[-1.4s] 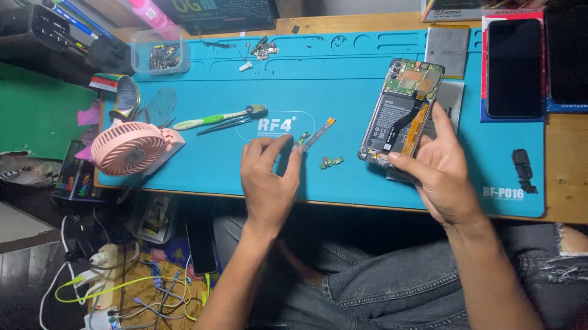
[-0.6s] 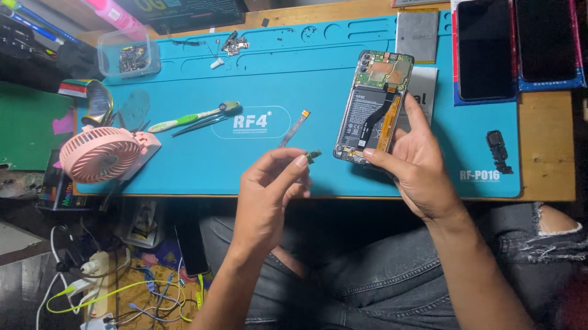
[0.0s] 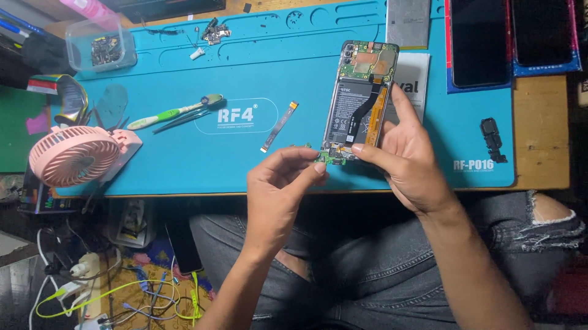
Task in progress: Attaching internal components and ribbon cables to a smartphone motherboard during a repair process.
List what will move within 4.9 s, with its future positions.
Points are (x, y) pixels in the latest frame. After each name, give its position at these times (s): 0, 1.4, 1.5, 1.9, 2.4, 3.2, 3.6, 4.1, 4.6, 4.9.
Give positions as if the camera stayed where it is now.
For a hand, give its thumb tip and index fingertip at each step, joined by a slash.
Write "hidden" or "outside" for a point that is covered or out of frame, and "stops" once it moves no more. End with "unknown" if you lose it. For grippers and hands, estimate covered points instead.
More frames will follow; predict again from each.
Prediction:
left hand: (323, 165)/(318, 157) (319, 159)/(315, 153) (321, 161)/(317, 155) (322, 158)/(317, 152) (324, 163)/(321, 157) (327, 163)/(329, 155) (328, 164)/(315, 147) (334, 165)/(322, 138) stops
right hand: (352, 146)/(376, 77) (352, 149)/(383, 79) (350, 149)/(385, 79) (345, 161)/(379, 80) (350, 148)/(384, 84) (351, 149)/(382, 84) (351, 149)/(383, 84) (353, 150)/(384, 82) (353, 150)/(383, 82) (347, 161)/(379, 82)

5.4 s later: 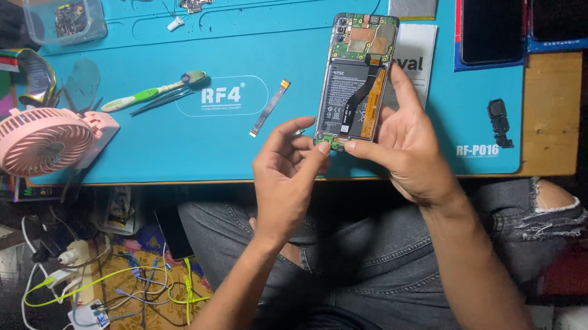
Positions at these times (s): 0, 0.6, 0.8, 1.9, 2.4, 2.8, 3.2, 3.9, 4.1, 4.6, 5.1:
opened smartphone with exposed battery: (356, 82) (368, 78) (373, 101) (354, 179) stops
small green charging board: (332, 142) (317, 133) (304, 134) (317, 148) stops
left hand: (326, 145)/(314, 122) (318, 138)/(309, 134) (303, 136)/(306, 128) (313, 139)/(316, 146) (310, 142)/(315, 145) (311, 140)/(316, 143) (313, 139)/(317, 143) (311, 147)/(314, 122) (310, 150)/(315, 134) (308, 146)/(316, 138) (310, 144)/(318, 138)
right hand: (347, 143)/(386, 57) (403, 117)/(394, 49) (535, 66)/(363, 68) (324, 148)/(328, 158) (319, 149)/(325, 162) (324, 151)/(326, 158) (325, 150)/(326, 159) (330, 152)/(327, 154) (330, 155)/(328, 156) (331, 155)/(327, 158) (326, 149)/(328, 157)

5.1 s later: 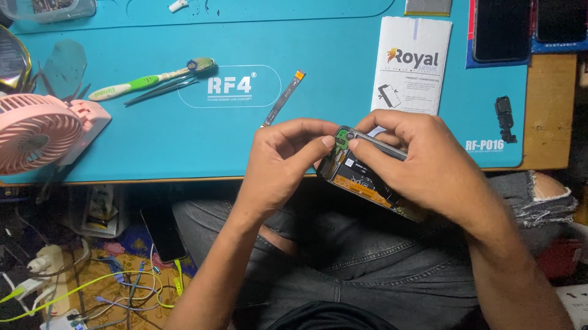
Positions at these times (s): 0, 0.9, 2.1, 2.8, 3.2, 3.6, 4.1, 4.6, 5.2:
opened smartphone with exposed battery: (379, 174) (370, 171) (369, 177) (368, 184) (368, 176) (385, 71) (369, 69) (374, 71) (373, 75)
small green charging board: (339, 144) (329, 133) (331, 139) (328, 146) (318, 143) (330, 141) (339, 142) (344, 145) (342, 147)
left hand: (333, 138)/(341, 132) (318, 145)/(316, 134) (329, 144)/(334, 139) (329, 148)/(338, 140) (323, 144)/(327, 136) (326, 139)/(316, 137) (336, 146)/(321, 139) (335, 145)/(328, 141) (337, 145)/(332, 141)
right hand: (350, 144)/(351, 152) (346, 132)/(344, 135) (343, 142)/(343, 149) (348, 152)/(340, 157) (357, 149)/(351, 138) (445, 88)/(408, 43) (358, 145)/(404, 36) (349, 146)/(412, 35) (344, 151)/(421, 36)

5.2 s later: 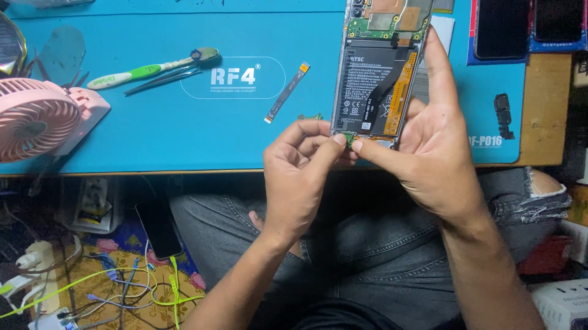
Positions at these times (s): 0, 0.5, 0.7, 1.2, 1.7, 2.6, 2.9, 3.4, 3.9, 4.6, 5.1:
small green charging board: (348, 139) (348, 141) (345, 141) (350, 140) (357, 141) (349, 150) (349, 150) (350, 150) (350, 152) (349, 151) (352, 155)
left hand: (343, 137)/(338, 133) (342, 136)/(334, 134) (338, 136)/(329, 134) (329, 131)/(331, 126) (347, 149)/(347, 134) (349, 158)/(339, 140) (334, 154)/(331, 141) (333, 158)/(330, 148) (330, 156)/(331, 146) (331, 155)/(329, 146) (334, 160)/(332, 151)
right hand: (351, 142)/(429, 29) (349, 142)/(433, 31) (343, 143)/(430, 30) (368, 135)/(427, 34) (374, 135)/(422, 35) (369, 143)/(410, 42) (364, 154)/(414, 41) (364, 155)/(413, 42) (366, 153)/(409, 41) (365, 154)/(408, 43) (366, 162)/(413, 37)

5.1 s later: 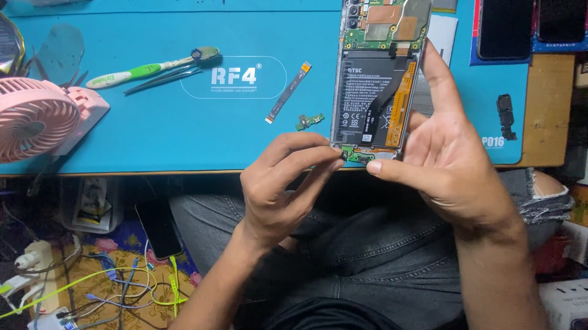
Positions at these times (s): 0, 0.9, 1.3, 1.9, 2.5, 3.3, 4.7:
opened smartphone with exposed battery: (379, 75) (378, 75) (381, 69) (403, 74) (373, 179) (380, 156) (399, 72)
small green charging board: (356, 156) (354, 157) (351, 149) (316, 121) (347, 138) (362, 118) (341, 140)
left hand: (338, 160)/(336, 152) (340, 157)/(313, 138) (342, 151)/(318, 124) (311, 118)/(309, 107) (354, 132)/(353, 138) (351, 123)/(357, 124) (343, 151)/(344, 146)
right hand: (370, 163)/(419, 36) (368, 161)/(415, 43) (361, 151)/(420, 41) (552, 90)/(395, 55) (359, 145)/(357, 146) (372, 117)/(381, 127) (354, 150)/(442, 55)

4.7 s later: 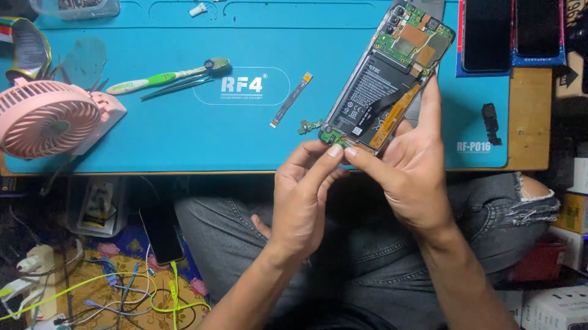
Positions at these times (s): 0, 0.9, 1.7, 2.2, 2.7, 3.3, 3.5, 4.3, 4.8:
opened smartphone with exposed battery: (388, 80) (393, 60) (401, 56) (391, 59) stops
small green charging board: (337, 140) (358, 118) (365, 115) (358, 120) (357, 120) (360, 120) (359, 120) (359, 119) (355, 116)
left hand: (339, 150)/(340, 146) (350, 117)/(346, 118) (360, 114)/(354, 117) (353, 121)/(345, 122) stops
right hand: (349, 148)/(425, 66) (371, 120)/(418, 36) (373, 117)/(426, 33) (367, 123)/(417, 36) (364, 122)/(416, 33) (367, 119)/(418, 31) (368, 120)/(418, 34) (367, 118)/(419, 33) (362, 113)/(419, 37)

